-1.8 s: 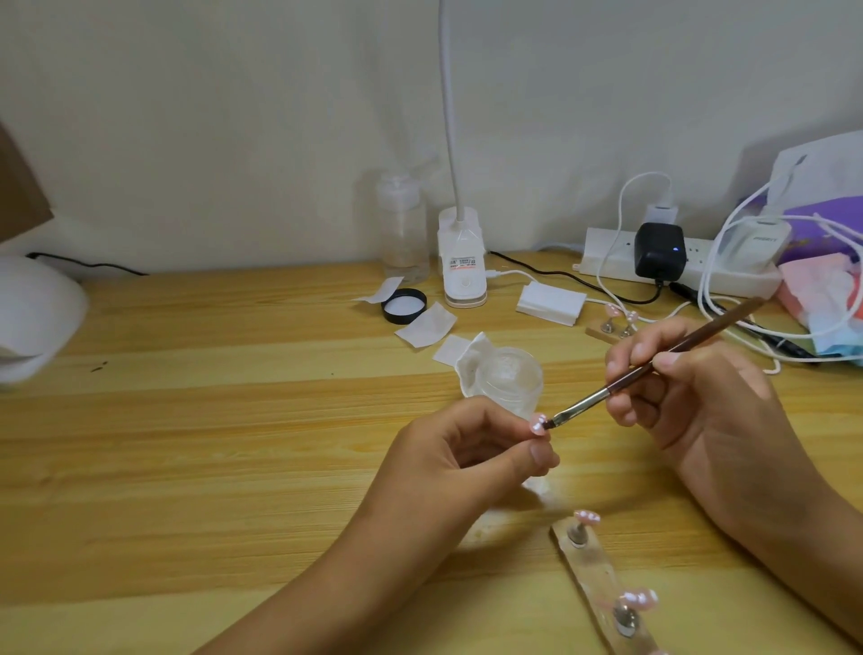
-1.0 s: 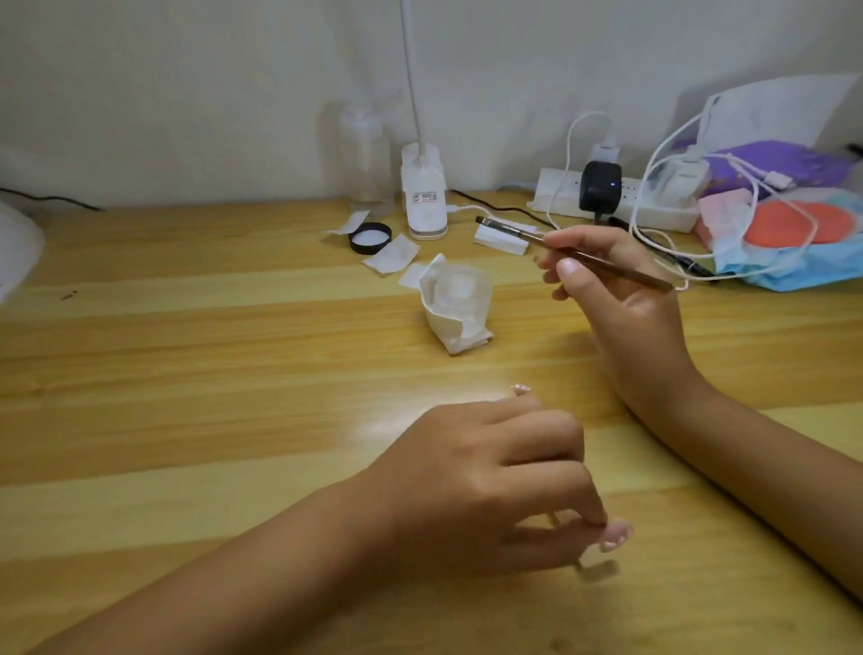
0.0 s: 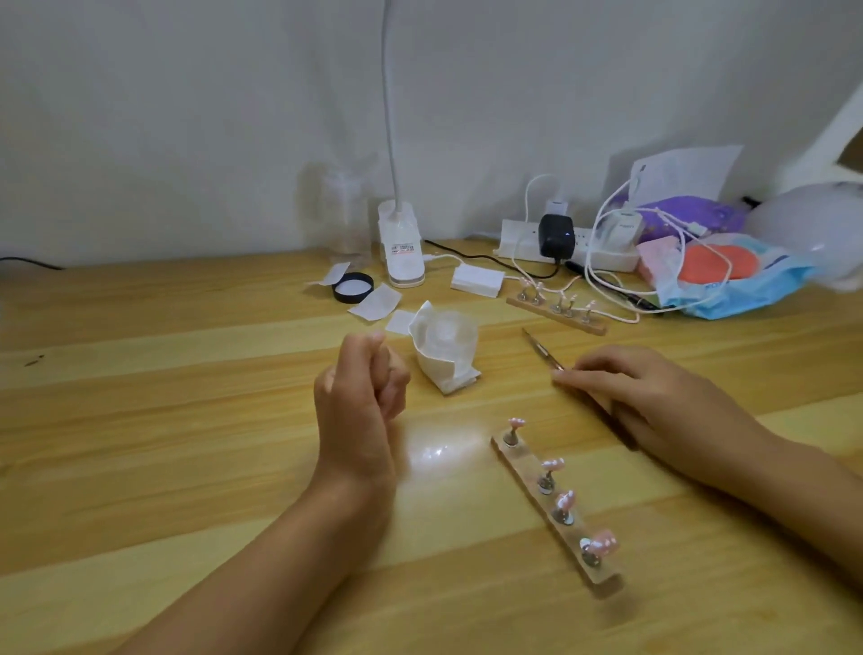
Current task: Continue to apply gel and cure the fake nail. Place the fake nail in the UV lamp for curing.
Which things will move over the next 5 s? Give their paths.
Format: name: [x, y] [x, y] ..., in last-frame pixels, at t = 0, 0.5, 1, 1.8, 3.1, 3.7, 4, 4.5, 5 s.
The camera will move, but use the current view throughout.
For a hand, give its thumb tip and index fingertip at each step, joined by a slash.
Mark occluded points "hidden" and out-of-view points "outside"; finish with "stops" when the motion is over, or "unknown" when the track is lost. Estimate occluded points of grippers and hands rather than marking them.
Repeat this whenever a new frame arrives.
brown-handled nail brush: [577, 385] [578, 383] [578, 383] [578, 383] [578, 383] [578, 383] [578, 383] [578, 383] [610, 313]
cardboard strip holding fake nails: [554, 505] [554, 505] outside outside hidden hidden hidden hidden hidden
cardboard strip holding fake nails: [557, 313] [557, 313] [557, 313] [557, 313] [557, 313] [589, 314] [571, 441] [503, 492] [502, 494]
pink fake nail on metal stand: [599, 544] [599, 544] outside hidden hidden hidden hidden hidden hidden
pink fake nail on metal stand: [523, 289] [523, 289] [523, 289] [523, 289] [523, 289] [545, 289] [507, 394] [476, 425] [480, 417]
pink fake nail on metal stand: [538, 292] [538, 292] [538, 292] [538, 292] [538, 292] [562, 287] [527, 398] [486, 441] [493, 438]
left hand: [382, 334]/[362, 393] [378, 338]/[382, 398] [751, 303]/[767, 330] outside unknown
right hand: [612, 403]/[556, 376] [570, 531]/[590, 529] outside outside unknown

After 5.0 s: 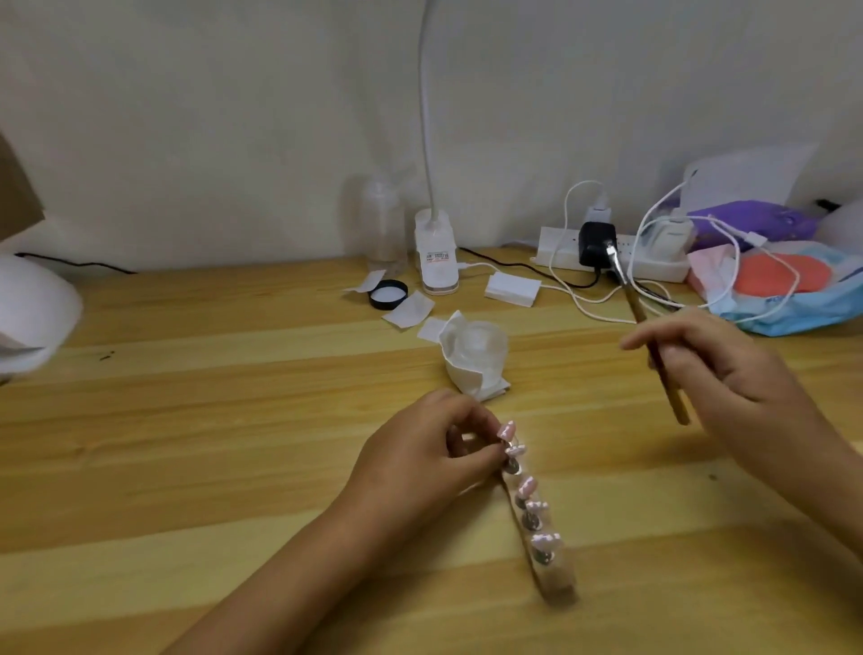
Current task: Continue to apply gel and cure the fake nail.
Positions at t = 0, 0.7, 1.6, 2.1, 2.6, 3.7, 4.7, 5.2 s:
brown-handled nail brush: [647, 332] [645, 369] [581, 305] [577, 307] [546, 332] [602, 309] [572, 302] [568, 304]
pink fake nail on metal stand: [507, 432] [509, 434] [423, 352] [437, 353] [431, 349] [431, 354] [458, 378] [464, 378]
left hand: [515, 445]/[504, 439] [515, 443]/[501, 448] [427, 350]/[443, 348] [452, 344]/[462, 349] [445, 340]/[453, 353] [447, 346]/[464, 358] [480, 385]/[474, 382] [483, 388]/[479, 381]
right hand: [662, 343]/[622, 345] [626, 381]/[643, 368] [578, 309]/[565, 292] [573, 310]/[554, 302] [528, 339]/[517, 332] [612, 308]/[588, 308] [584, 286]/[569, 288] [587, 285]/[564, 289]

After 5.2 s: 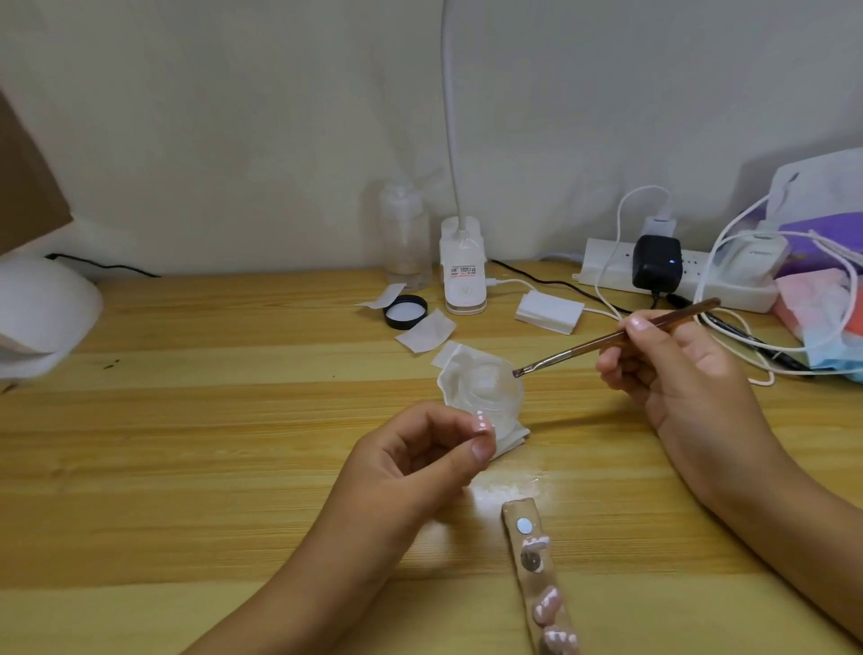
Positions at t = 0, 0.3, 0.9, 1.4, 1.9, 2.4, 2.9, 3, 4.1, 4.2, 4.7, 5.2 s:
brown-handled nail brush: [616, 338] [628, 336] [612, 357] [604, 371] [607, 382] [602, 367] [592, 388] [596, 377] [600, 345] [599, 338] [593, 380] [609, 372]
pink fake nail on metal stand: [480, 423] [486, 423] [490, 427] [490, 429] [478, 427] [482, 431] [469, 419] [460, 412] [479, 428] [482, 428] [501, 446] [510, 461]
left hand: [493, 456]/[491, 441] [490, 450]/[503, 440] [490, 449]/[498, 433] [500, 451]/[488, 440] [496, 449]/[482, 439] [493, 447]/[491, 443] [482, 440]/[478, 431] [470, 435]/[467, 423] [493, 446]/[492, 440] [487, 445]/[494, 440] [497, 467]/[509, 459] [507, 478]/[514, 476]
right hand: [643, 319]/[612, 320] [641, 314]/[627, 318] [617, 352]/[610, 350] [606, 365]/[601, 369] [602, 375]/[598, 384] [611, 352]/[600, 365] [597, 364]/[590, 383] [604, 354]/[595, 372] [605, 351]/[594, 340] [609, 347]/[592, 329] [597, 361]/[589, 374] [611, 351]/[606, 365]

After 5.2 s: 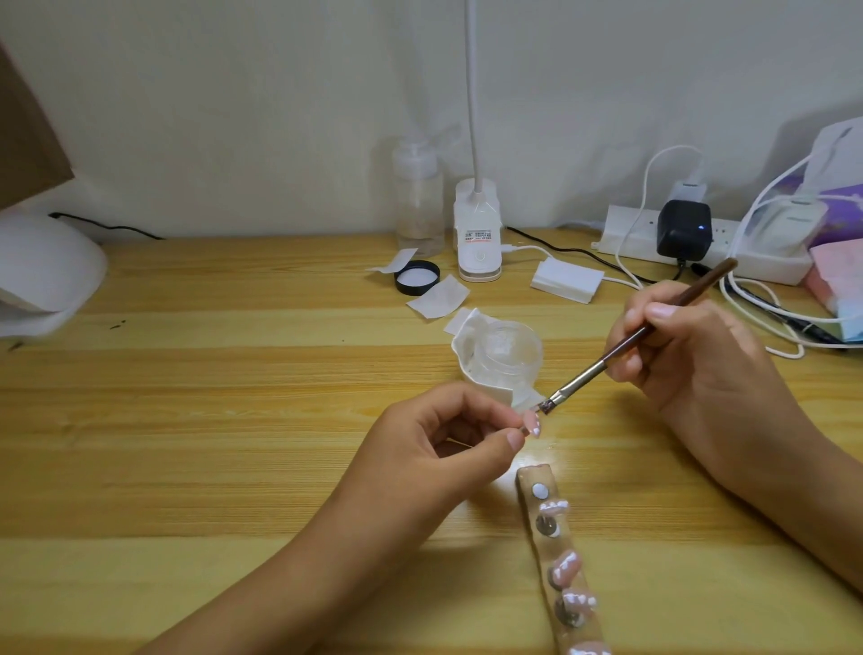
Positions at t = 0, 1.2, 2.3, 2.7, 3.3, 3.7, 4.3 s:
brown-handled nail brush: [636, 336] [627, 347] [643, 320] [646, 317] [648, 314] [681, 288] [682, 298]
pink fake nail on metal stand: [531, 423] [531, 422] [518, 427] [554, 476] stops
pink fake nail on metal stand: [553, 509] [553, 509] [553, 509] [553, 509] [550, 493] [506, 432] [448, 340]
left hand: [525, 442]/[533, 440] [524, 440]/[532, 440] [536, 441]/[536, 435] [568, 487]/[557, 484] [566, 524]/[552, 507] [523, 471]/[519, 453] [464, 350]/[473, 362]
right hand: [639, 314]/[634, 328] [627, 325]/[621, 339] [647, 301]/[642, 310] [647, 298]/[644, 306] [653, 294]/[634, 295] [676, 270]/[649, 282] [659, 299]/[627, 297]

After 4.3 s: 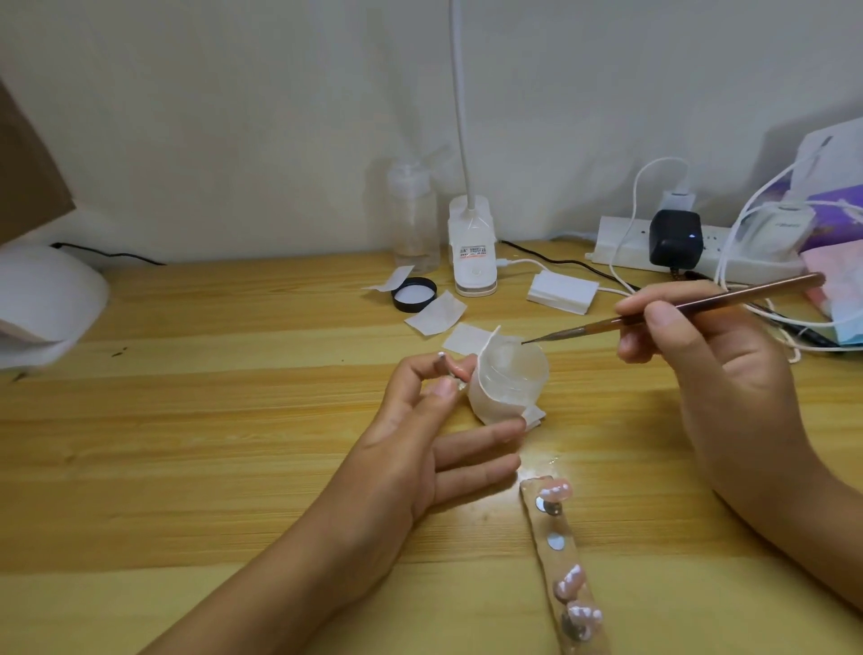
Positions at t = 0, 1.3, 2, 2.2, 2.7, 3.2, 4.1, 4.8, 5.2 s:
brown-handled nail brush: [673, 311] [620, 389] [684, 331] [686, 321] [655, 340] [663, 319] [626, 353] [633, 346] [627, 354]
pink fake nail on metal stand: [444, 361] [465, 381] [441, 365] [436, 363] [435, 363] [461, 392] [525, 440] stops
clear gel jar wrapped in tissue: [508, 380] [514, 398] [494, 386] stops
left hand: [461, 369]/[470, 381] [473, 397]/[490, 402] [456, 384]/[469, 378] [457, 383]/[465, 382] [457, 382]/[468, 379] [481, 421]/[482, 413] [528, 466]/[518, 461] [529, 468]/[526, 457] [531, 467]/[527, 462]
right hand: [651, 311]/[619, 311] [579, 390]/[554, 390] [658, 328]/[632, 342] [677, 321]/[639, 313] [648, 351]/[618, 354] [665, 300]/[648, 320] [610, 349]/[611, 353] [619, 337]/[619, 344] [608, 348]/[611, 356]

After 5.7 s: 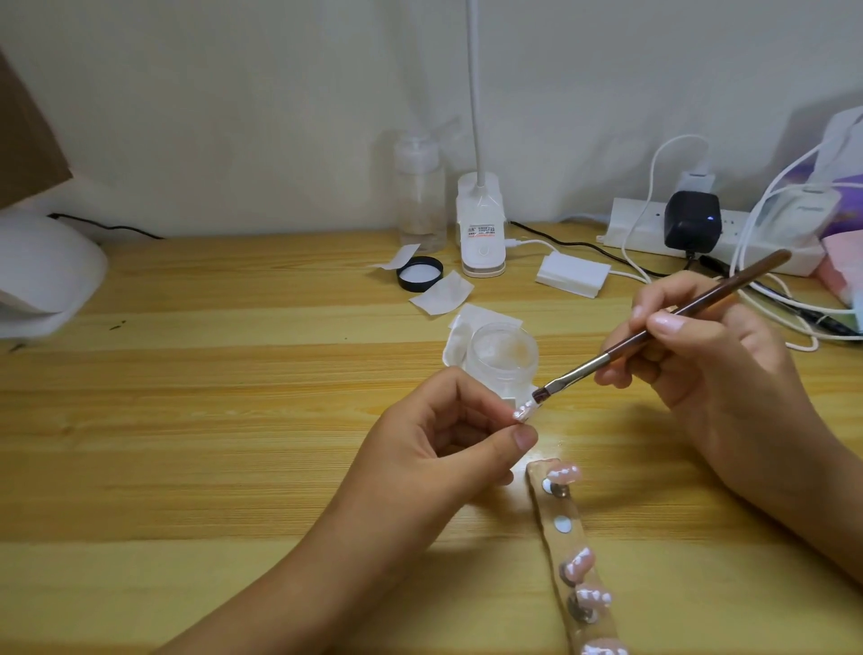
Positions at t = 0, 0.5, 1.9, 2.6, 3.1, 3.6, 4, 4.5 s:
brown-handled nail brush: [658, 327] [655, 321] [639, 335] [650, 325] [656, 312] [633, 329] [673, 284] [650, 310]
pink fake nail on metal stand: [526, 409] [525, 407] [541, 429] [542, 430] [528, 410] [514, 401] [493, 383] [527, 404]
left hand: [540, 443]/[523, 437] [544, 446]/[526, 432] [536, 446]/[543, 444] [535, 452]/[540, 450] [536, 438]/[532, 438] [521, 426]/[528, 421] [500, 410]/[515, 408] [531, 430]/[528, 424]
right hand: [656, 324]/[640, 324] [639, 319]/[633, 319] [633, 323]/[630, 334] [640, 315]/[634, 320] [649, 305]/[634, 310] [628, 309]/[617, 325] [665, 292]/[644, 282] [644, 305]/[638, 315]

